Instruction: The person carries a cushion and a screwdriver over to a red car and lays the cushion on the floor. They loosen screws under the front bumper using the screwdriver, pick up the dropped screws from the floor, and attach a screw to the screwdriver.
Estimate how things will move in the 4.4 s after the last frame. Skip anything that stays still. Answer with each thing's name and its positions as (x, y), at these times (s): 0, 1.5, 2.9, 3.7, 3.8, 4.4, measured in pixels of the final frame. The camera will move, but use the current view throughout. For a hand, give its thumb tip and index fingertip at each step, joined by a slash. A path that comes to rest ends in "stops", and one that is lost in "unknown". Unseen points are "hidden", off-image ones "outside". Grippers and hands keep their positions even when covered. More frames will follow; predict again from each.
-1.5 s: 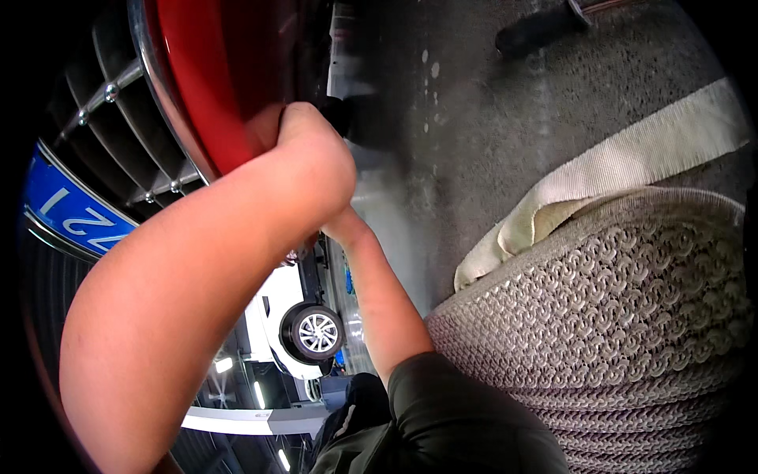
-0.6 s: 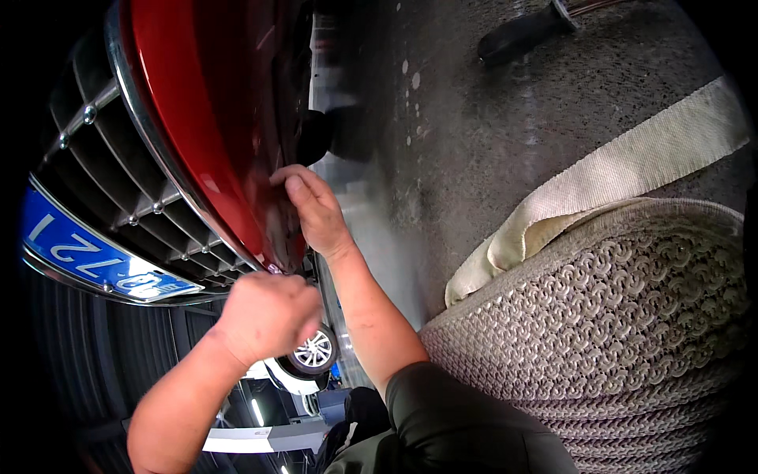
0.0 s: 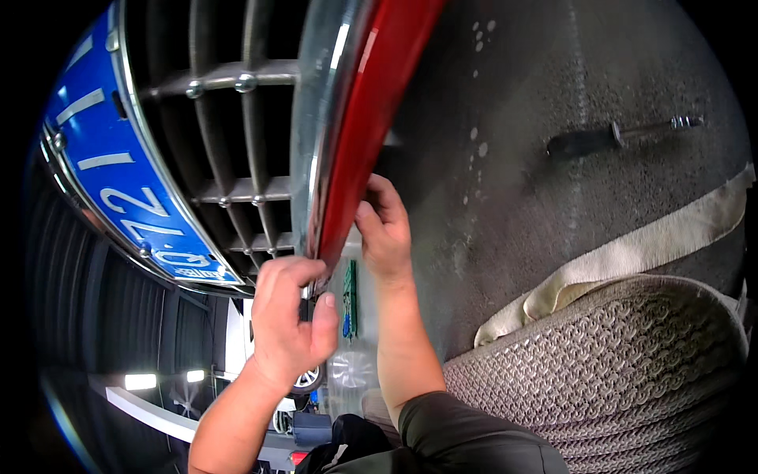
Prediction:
left hand: (326, 294)/(317, 272) (327, 224)/(292, 175) (268, 224)/(284, 169) (301, 225)/(283, 170) (304, 224)/(284, 170) (335, 219)/(319, 190)
right hand: (355, 206)/(354, 179) (351, 214)/(367, 164) (360, 200)/(363, 161) (356, 195)/(358, 155) (357, 193)/(358, 156) (574, 199)/(556, 140)

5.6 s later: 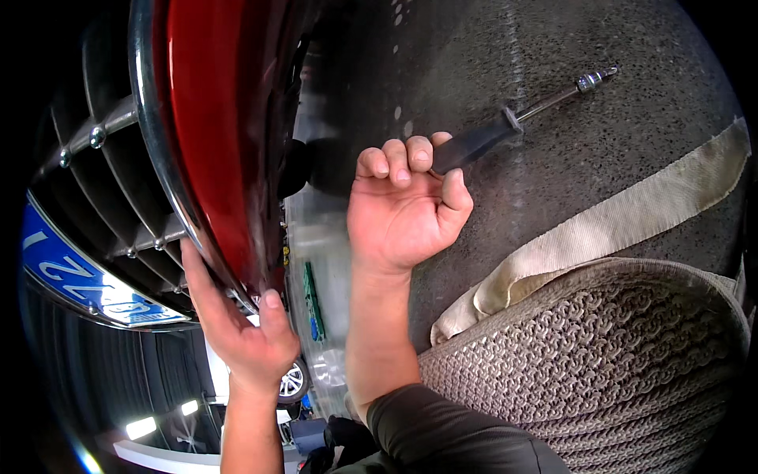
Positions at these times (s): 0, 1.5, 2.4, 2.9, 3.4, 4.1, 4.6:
black-handled screwdriver: (505, 124) (329, 365) (350, 357) (357, 352) (367, 382) stops
left hand: (262, 294)/(184, 242) (255, 447)/(257, 447) (316, 453)/(319, 455) (327, 434)/(330, 430) (314, 420)/(317, 420) (407, 423)/(405, 430) (411, 411)/(409, 419)
right hand: (460, 175)/(448, 140) (335, 367)/(338, 364) (348, 358)/(351, 355) (365, 352)/(370, 342) (478, 453)/(497, 444) (476, 461)/(493, 450) (476, 456)/(482, 445)

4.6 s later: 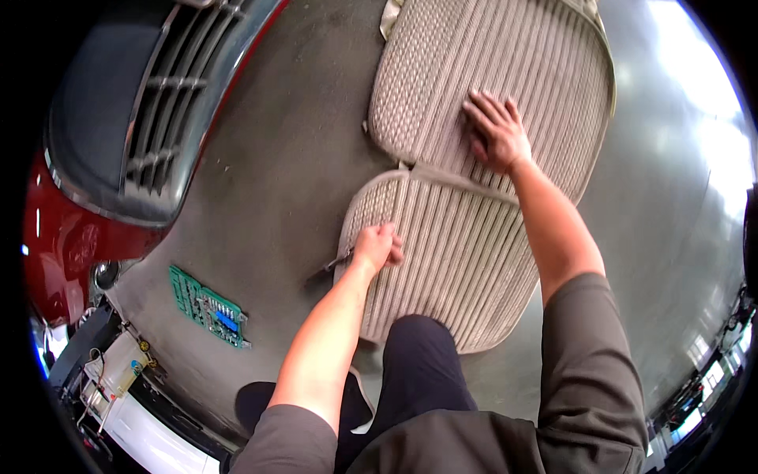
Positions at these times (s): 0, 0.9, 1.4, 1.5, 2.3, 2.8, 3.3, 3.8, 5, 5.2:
left hand: (390, 225)/(397, 242) (210, 421)/(207, 413) outside outside unknown
right hand: (474, 138)/(466, 103) outside outside outside unknown

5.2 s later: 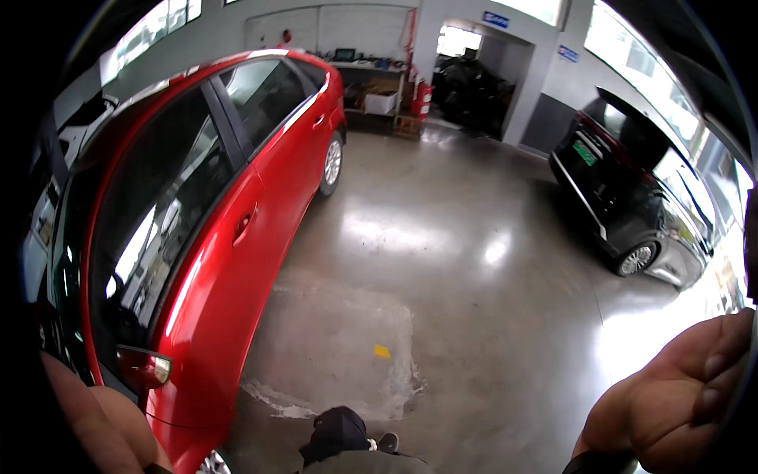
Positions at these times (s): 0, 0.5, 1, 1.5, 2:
left hand: (182, 414)/(182, 396) (344, 153)/(346, 150) (329, 186)/(327, 191) (343, 154)/(342, 158) (350, 82)/(351, 84)
right hand: (560, 410)/(560, 403) (457, 299)/(461, 300) (431, 213)/(433, 217) (412, 147)/(413, 150) (430, 160)/(432, 163)

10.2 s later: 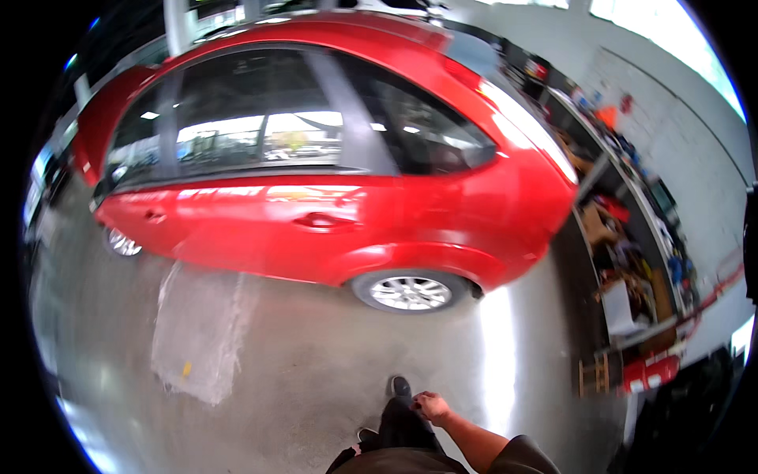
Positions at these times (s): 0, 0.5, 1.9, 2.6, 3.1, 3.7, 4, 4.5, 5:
left hand: outside outside (54, 333)/(55, 327) (49, 286)/(51, 287) (56, 254)/(57, 251) (77, 269)/(77, 269) (83, 276)/(84, 277) (83, 269)/(83, 268) (84, 269)/(84, 268)
right hand: (416, 398)/(411, 398) (209, 357)/(211, 362) (49, 317)/(50, 320) (67, 274)/(67, 275) (51, 251)/(53, 250) (97, 273)/(99, 274) (119, 280)/(124, 278) stops

